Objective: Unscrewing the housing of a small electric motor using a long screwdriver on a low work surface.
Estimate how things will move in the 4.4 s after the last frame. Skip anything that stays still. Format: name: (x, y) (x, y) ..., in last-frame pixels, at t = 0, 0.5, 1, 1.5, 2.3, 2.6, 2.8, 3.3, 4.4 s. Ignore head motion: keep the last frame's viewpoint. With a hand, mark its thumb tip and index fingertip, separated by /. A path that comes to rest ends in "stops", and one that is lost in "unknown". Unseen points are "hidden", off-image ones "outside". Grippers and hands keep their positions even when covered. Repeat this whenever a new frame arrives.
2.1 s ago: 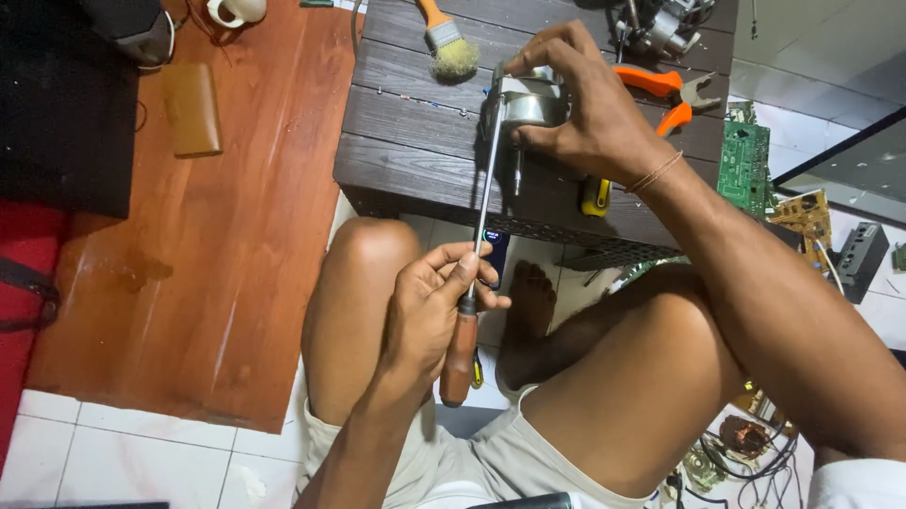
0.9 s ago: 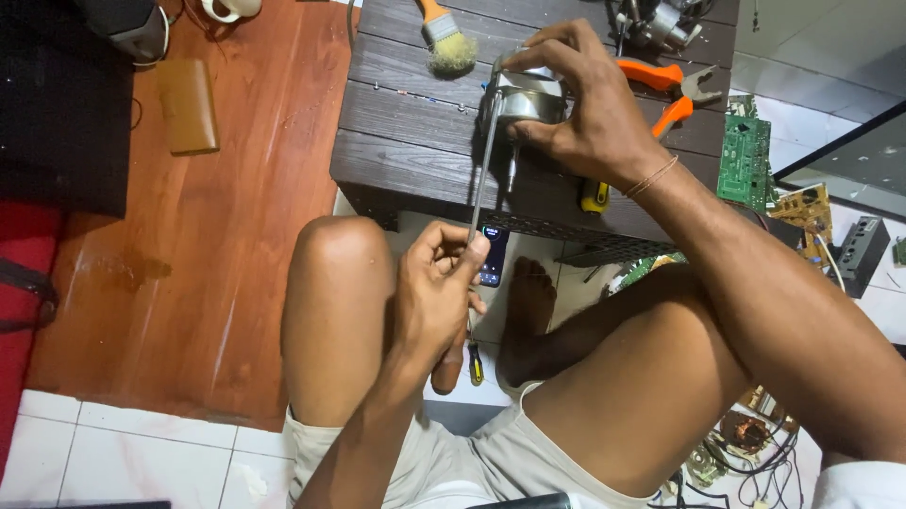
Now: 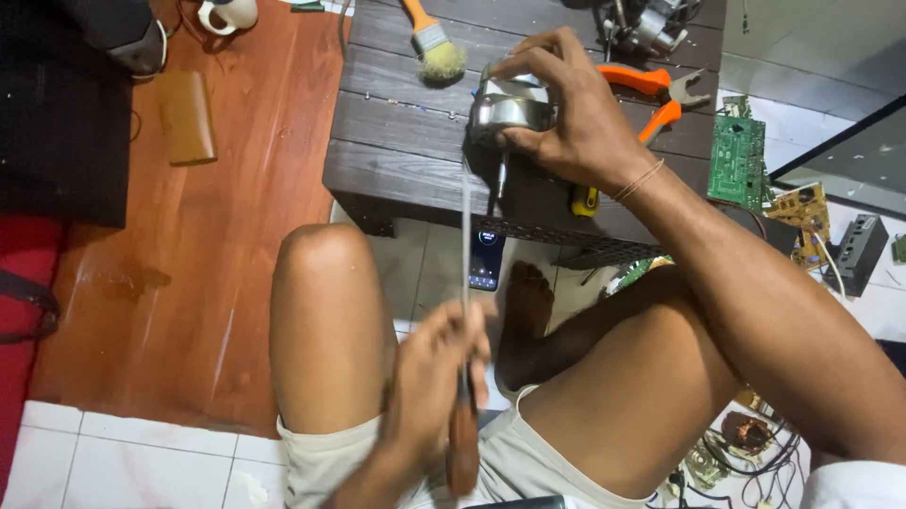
long screwdriver with brown handle: (466, 346) (451, 303) (434, 257) (437, 250) (436, 251) (446, 250) (443, 245) (446, 250) (438, 246)

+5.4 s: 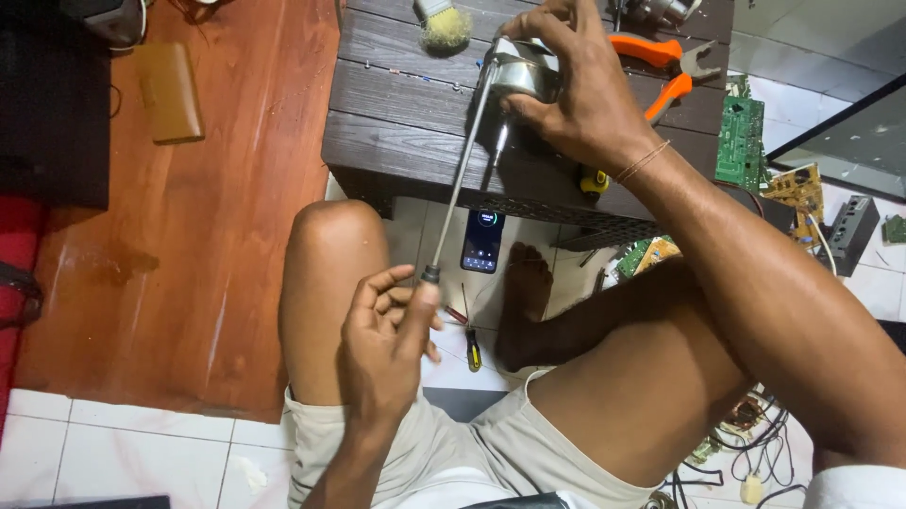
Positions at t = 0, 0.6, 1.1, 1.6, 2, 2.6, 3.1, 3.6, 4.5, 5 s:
left hand: (429, 297)/(411, 270) (403, 284)/(439, 281) (415, 286)/(432, 267) (412, 280)/(425, 256) (426, 286)/(412, 252) (415, 281)/(429, 273) (440, 288)/(430, 259) (449, 289)/(440, 273) (455, 289)/(443, 257) (475, 291)/(472, 302)

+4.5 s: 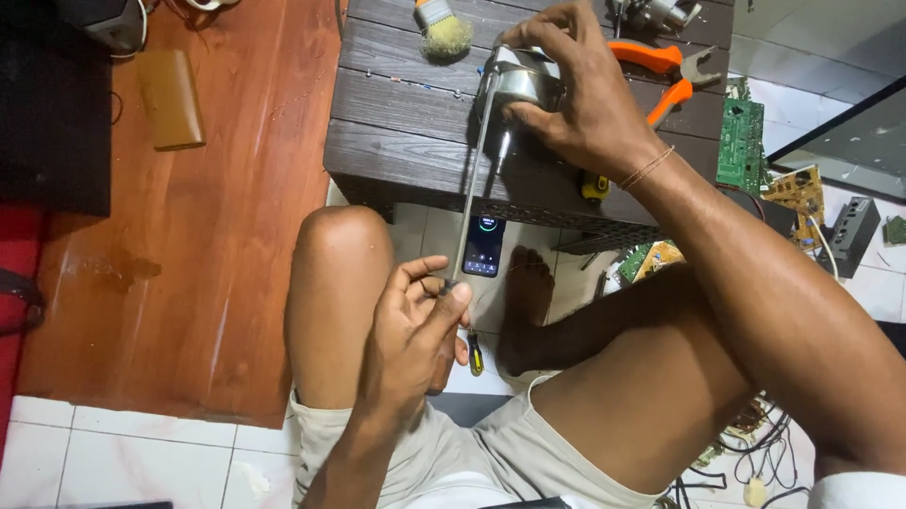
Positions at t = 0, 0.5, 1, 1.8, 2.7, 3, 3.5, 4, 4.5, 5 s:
long screwdriver with brown handle: (462, 247) (454, 251) (449, 260) (446, 253) (451, 260) (411, 254) (449, 262) (457, 281) (438, 282) (423, 283)
small silver screw: hidden hidden hidden (459, 105) (420, 105) (420, 105) (457, 119) (461, 93) stops
left hand: (459, 295)/(446, 264) (478, 297)/(476, 308) (458, 279)/(474, 295) (462, 286)/(463, 298) (455, 280)/(467, 307) (421, 271)/(444, 292) (455, 288)/(466, 311) (449, 304)/(458, 333) (435, 311)/(445, 344) (425, 311)/(432, 347)
right hand: (515, 112)/(512, 47) (514, 113)/(512, 50) (515, 111)/(509, 43) (522, 52)/(501, 38) (534, 48)/(525, 31) (546, 41)/(537, 25) (590, 48)/(582, 29) (619, 64)/(606, 49) (467, 134)/(467, 127) (450, 100)/(454, 106)

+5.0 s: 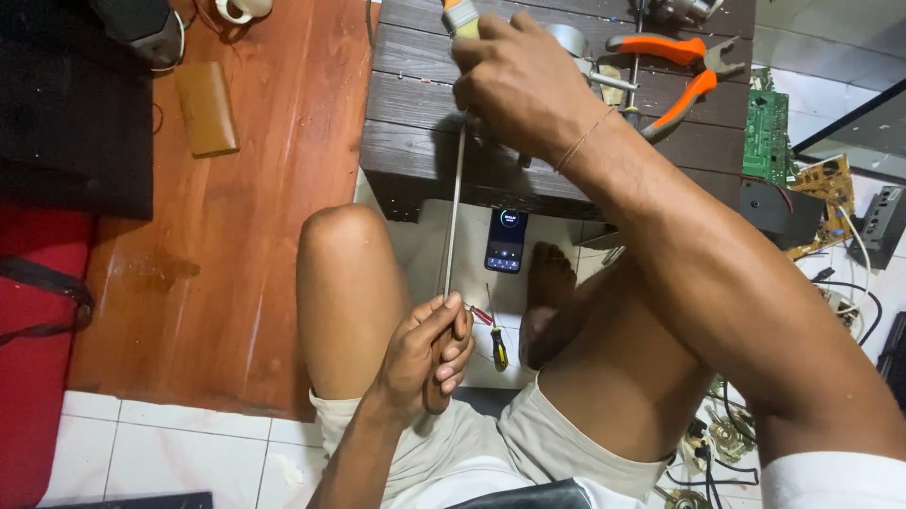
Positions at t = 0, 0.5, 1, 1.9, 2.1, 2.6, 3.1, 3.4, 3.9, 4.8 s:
long screwdriver with brown handle: (449, 271) (451, 274) (472, 179) (490, 105) (495, 107) (498, 133) (486, 223) (488, 229) (488, 223) (489, 230)
small silver electric motor: (563, 64) (563, 64) (563, 64) (574, 60) (580, 59) (549, 59) (524, 64) (527, 74) (529, 79) (536, 81)
left hand: (451, 299)/(458, 333) (469, 311)/(469, 336) (507, 227)/(503, 234) (537, 154)/(526, 137) (538, 155)/(529, 140) (523, 174)/(525, 173) (492, 276)/(484, 250) (491, 269)/(486, 246) (488, 268)/(482, 245) (461, 243)/(480, 231)
right hand: (471, 96)/(475, 101) outside/(612, 13) (596, 123)/(601, 25) (577, 108)/(591, 22) (576, 106)/(585, 2) (553, 95)/(571, 43) (523, 61)/(521, 14) (532, 46)/(524, 38) (536, 49)/(527, 41) (537, 57)/(534, 48)

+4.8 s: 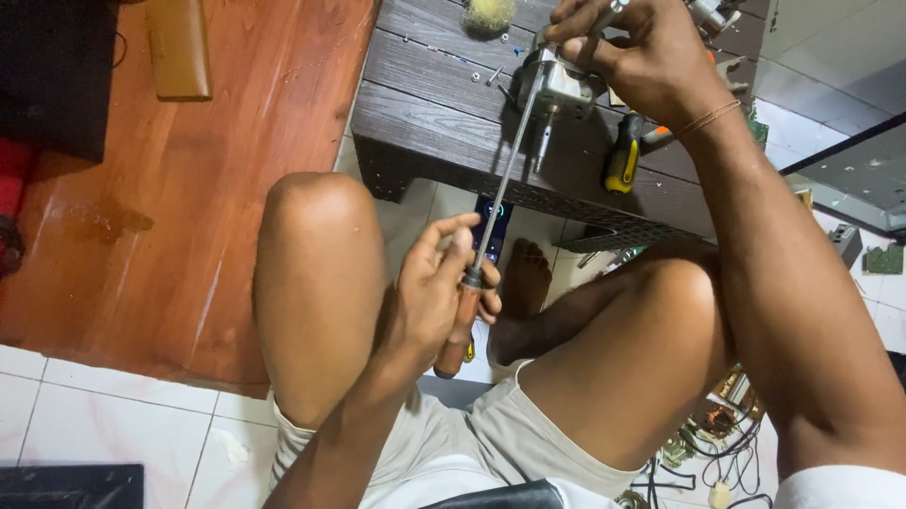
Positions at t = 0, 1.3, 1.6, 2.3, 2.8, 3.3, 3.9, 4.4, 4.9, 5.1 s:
long screwdriver with brown handle: (490, 226) (487, 227) (486, 230) (477, 363) (476, 415) (410, 359) (465, 216) (464, 212) (470, 198) (471, 192)
left hand: (461, 237)/(479, 226) (482, 235)/(501, 224) (472, 227)/(492, 215) (476, 372)/(488, 367) (445, 486)/(461, 428) (406, 415)/(400, 374) (451, 285)/(442, 243) (451, 276)/(445, 234) stops
right hand: (562, 53)/(561, 42) (547, 58)/(559, 41) (548, 52)/(555, 29) (543, 51)/(553, 29) (551, 46)/(557, 26) (546, 43)/(552, 25) (547, 39)/(554, 28) (544, 37)/(552, 26) (549, 26)/(552, 19) (548, 26)/(552, 22)

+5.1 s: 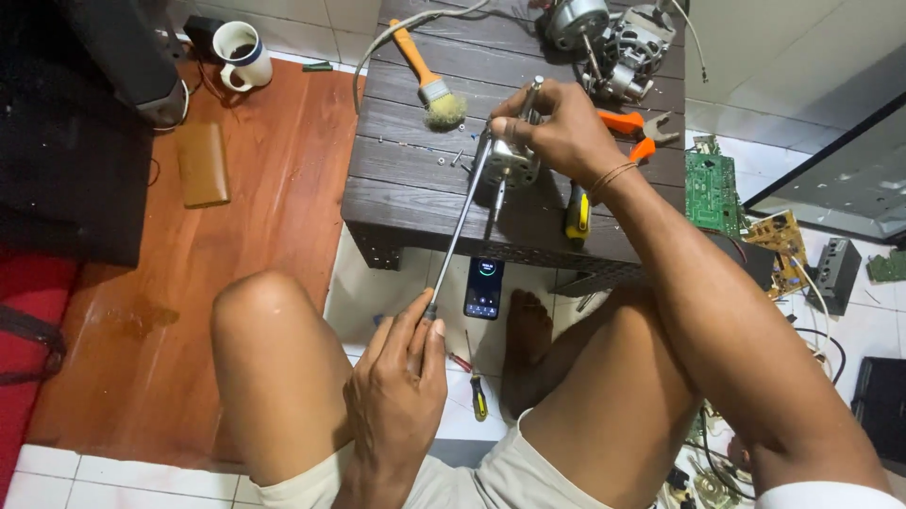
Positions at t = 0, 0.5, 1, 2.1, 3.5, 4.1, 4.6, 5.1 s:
long screwdriver with brown handle: (446, 263) (444, 267) (446, 266) (447, 270) (433, 282) (448, 269) stops
left hand: (435, 333)/(427, 297) (434, 332)/(428, 298) (437, 334)/(428, 299) (438, 340)/(430, 306) (425, 353)/(419, 323) (439, 335)/(433, 304) (439, 333)/(433, 302) (430, 331)/(430, 303)

